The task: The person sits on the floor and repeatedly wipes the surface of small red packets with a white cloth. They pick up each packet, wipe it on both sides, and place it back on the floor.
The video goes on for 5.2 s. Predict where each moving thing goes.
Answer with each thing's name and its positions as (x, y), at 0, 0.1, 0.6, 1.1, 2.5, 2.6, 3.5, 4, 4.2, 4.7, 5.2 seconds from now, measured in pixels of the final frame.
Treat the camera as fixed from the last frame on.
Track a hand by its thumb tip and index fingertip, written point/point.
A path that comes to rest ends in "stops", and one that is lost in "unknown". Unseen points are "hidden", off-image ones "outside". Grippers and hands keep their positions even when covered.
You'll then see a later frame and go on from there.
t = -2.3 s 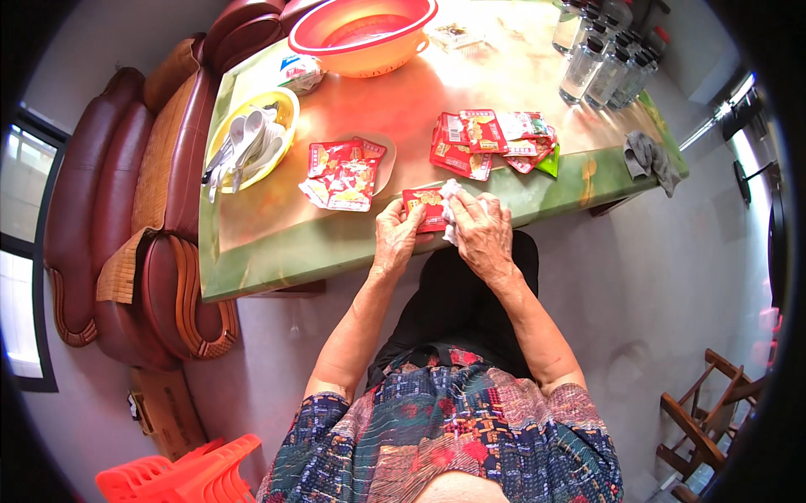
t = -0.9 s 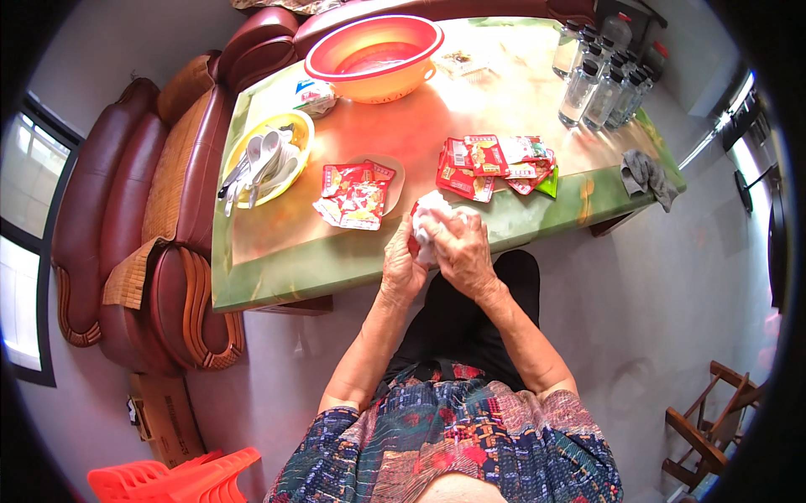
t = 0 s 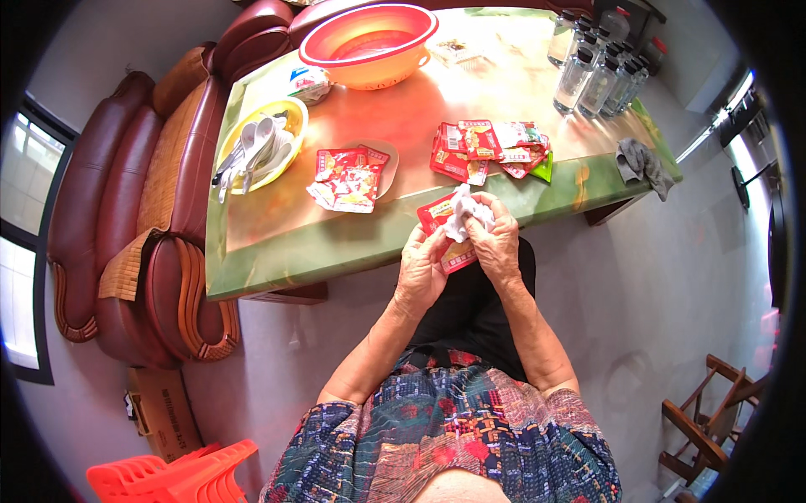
white cloth: (463, 214) (459, 221) (464, 206) (455, 235) (477, 218) (477, 216) (473, 219) (471, 222) (471, 221) (470, 219) (483, 211)
small red packet: (446, 234) (442, 235) (445, 246) (455, 274) (450, 225) (446, 222) (363, 150) stops
small red packet: (480, 140) (480, 140) (480, 140) (480, 140) (480, 140) (480, 140) (480, 140) (480, 140) (480, 140) (473, 135) (430, 220)
left hand: (438, 228)/(446, 210) (430, 225)/(442, 209) (418, 227)/(442, 218) (431, 232)/(453, 231) (423, 224)/(433, 220) (426, 227)/(436, 221) (353, 135)/(347, 136) (386, 132)/(371, 116) (464, 157)/(456, 122) (465, 149)/(478, 129) (414, 242)/(405, 219)
right hand: (465, 220)/(468, 200) (464, 232)/(468, 207) (468, 215)/(468, 194) (457, 238)/(455, 215) (472, 230)/(469, 205) (481, 230)/(479, 207) (479, 233)/(478, 207) (477, 234)/(477, 208) (476, 234)/(476, 208) (475, 232)/(476, 209) (488, 218)/(492, 197)

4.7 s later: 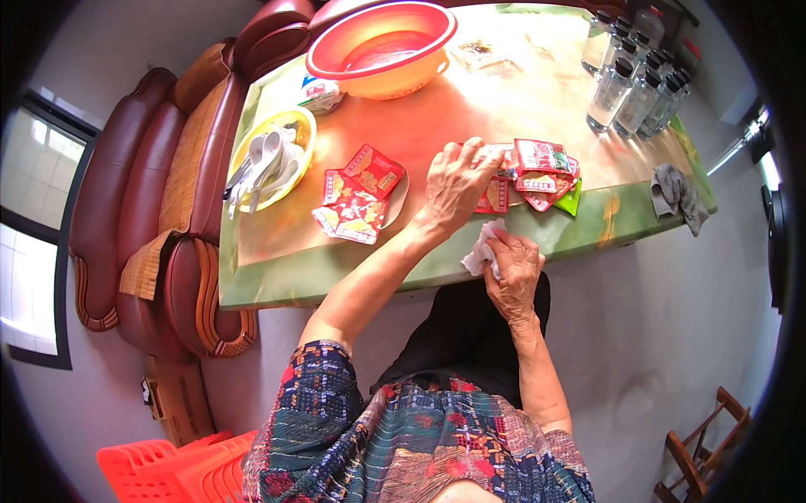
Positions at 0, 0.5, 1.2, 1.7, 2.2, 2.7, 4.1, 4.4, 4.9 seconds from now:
white cloth: (485, 250) (499, 243) (444, 235) (451, 268) (433, 272) (455, 267) (423, 247) (438, 285) (437, 244)
small red packet: (492, 158) (440, 251) (437, 263) (444, 251) (448, 244) (438, 245) hidden (443, 258) (429, 260)
left hand: (483, 174)/(498, 152) (422, 274)/(413, 248) (426, 256)/(418, 248) (424, 254)/(419, 247) (409, 245)/(415, 245) (434, 245)/(426, 254) (405, 251)/(435, 235) (411, 252)/(446, 246) (423, 254)/(443, 241)
right hand: (489, 264)/(491, 240) (503, 250)/(509, 229) (452, 250)/(448, 223) (463, 280)/(445, 260) (446, 295)/(431, 284) (467, 278)/(453, 259) (426, 266)/(420, 243) (447, 304)/(441, 280) (444, 260)/(439, 235)

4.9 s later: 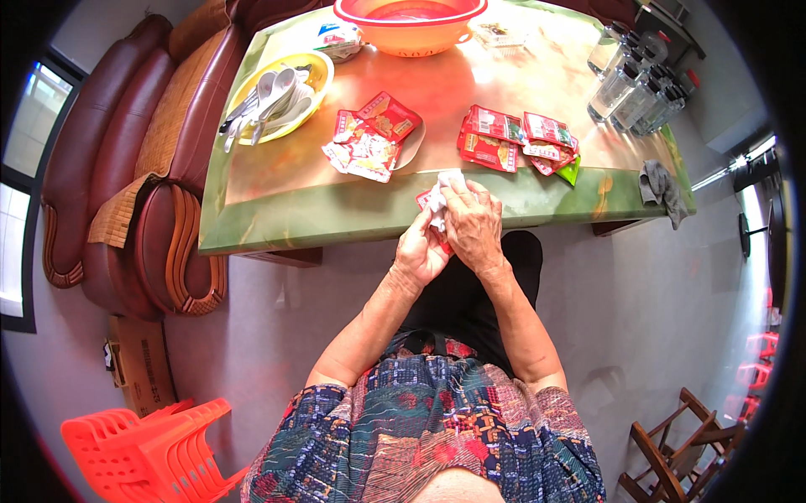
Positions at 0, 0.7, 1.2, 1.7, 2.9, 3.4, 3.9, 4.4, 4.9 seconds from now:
white cloth: (443, 195) (469, 224) (459, 206) (496, 243) (470, 209) (473, 200) (467, 235) (458, 223) (480, 198)
small red packet: (432, 211) (441, 211) (448, 230) (441, 211) (447, 222) (445, 215) (446, 214) (444, 210) (455, 223)
left hand: (426, 205)/(447, 195) (423, 204)/(449, 193) (432, 214)/(464, 204) (415, 200)/(435, 187) (437, 209)/(463, 193) (439, 212)/(458, 196) (429, 210)/(449, 190) (428, 208)/(450, 188) (428, 207)/(463, 193)
right hand: (449, 211)/(446, 186) (474, 251)/(474, 221) (461, 231)/(460, 205) (501, 257)/(500, 233) (463, 238)/(471, 204) (461, 231)/(473, 195) (456, 267)/(466, 229) (456, 257)/(462, 217) (463, 229)/(478, 194)

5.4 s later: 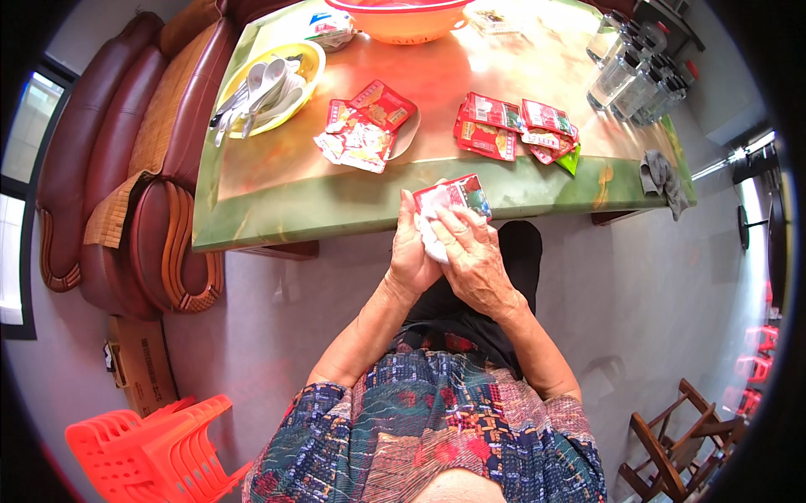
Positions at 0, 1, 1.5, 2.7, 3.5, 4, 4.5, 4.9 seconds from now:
white cloth: (435, 236) (497, 183) (435, 250) (473, 206) (481, 215) (507, 237) (437, 168) (476, 204)
small red packet: (452, 202) (458, 215) (458, 213) (450, 215) (455, 221) (460, 216) (431, 190) (449, 195)
left hand: (404, 192)/(454, 181) (425, 205)/(460, 192) (412, 202)/(460, 200) (430, 207)/(460, 198) (435, 205)/(450, 193) (438, 202)/(450, 200) (425, 178)/(438, 184) (426, 178)/(440, 183)
right hand: (443, 255)/(436, 219) (478, 195)/(494, 174) (446, 266)/(437, 241) (470, 229)/(477, 203) (483, 233)/(488, 209) (500, 216)/(492, 213) (435, 187)/(438, 167) (487, 224)/(477, 204)

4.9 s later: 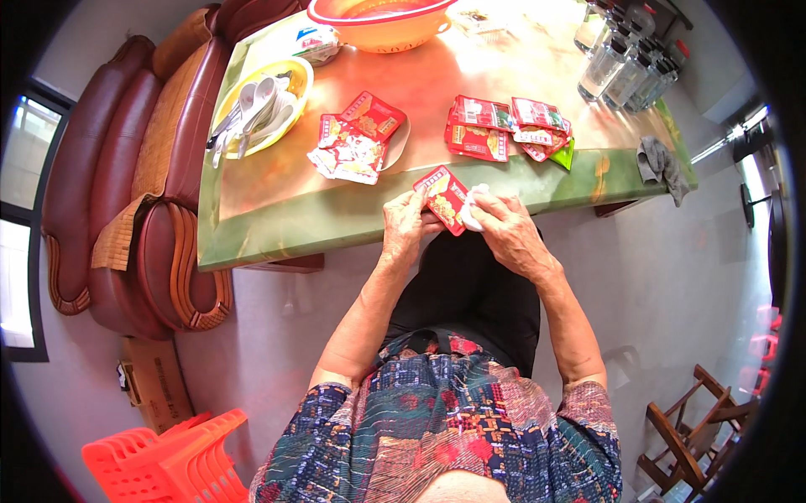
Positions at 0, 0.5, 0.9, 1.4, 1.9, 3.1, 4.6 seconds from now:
white cloth: (474, 207) (476, 204) (477, 191) (478, 195) (475, 196) (439, 184) (408, 215)
small red packet: (446, 200) (438, 194) (383, 123) (389, 133) stops
small red packet: (482, 113) (482, 113) (482, 113) (482, 113) (482, 113) (425, 209) (445, 198)
left hand: (422, 185)/(437, 188) (417, 177)/(423, 174) (366, 100)/(371, 102) (381, 112)/(372, 102) (473, 124)/(456, 95) (412, 196)/(424, 195) (385, 185)/(424, 193)
right hand: (485, 226)/(474, 207) (489, 221)/(478, 203) (484, 206)/(477, 186) (485, 214)/(477, 190) (480, 217)/(473, 191) (442, 204)/(444, 181) (422, 236)/(409, 212)

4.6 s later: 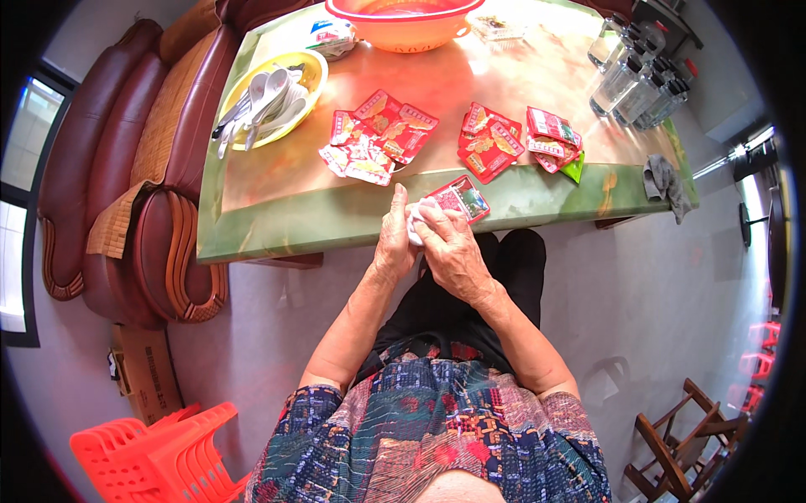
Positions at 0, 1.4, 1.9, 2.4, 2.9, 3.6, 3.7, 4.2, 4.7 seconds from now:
white cloth: (419, 219) (490, 200) (443, 215) (438, 212) (469, 201) (451, 247) (454, 248) (482, 192) (487, 202)
left hand: (397, 187)/(435, 198) (435, 200)/(441, 193) (439, 239)/(444, 235) (436, 242)/(440, 238) (438, 239)/(445, 239) (459, 207)/(468, 175) (465, 215)/(476, 184) (441, 188)/(431, 188) (443, 191)/(433, 188)
right hand: (432, 241)/(421, 216) (495, 219)/(495, 196) (455, 232)/(448, 208) (449, 234)/(442, 213) (473, 225)/(475, 200) (465, 255)/(450, 242) (470, 257)/(455, 243) (484, 216)/(482, 192) (489, 226)/(489, 199)

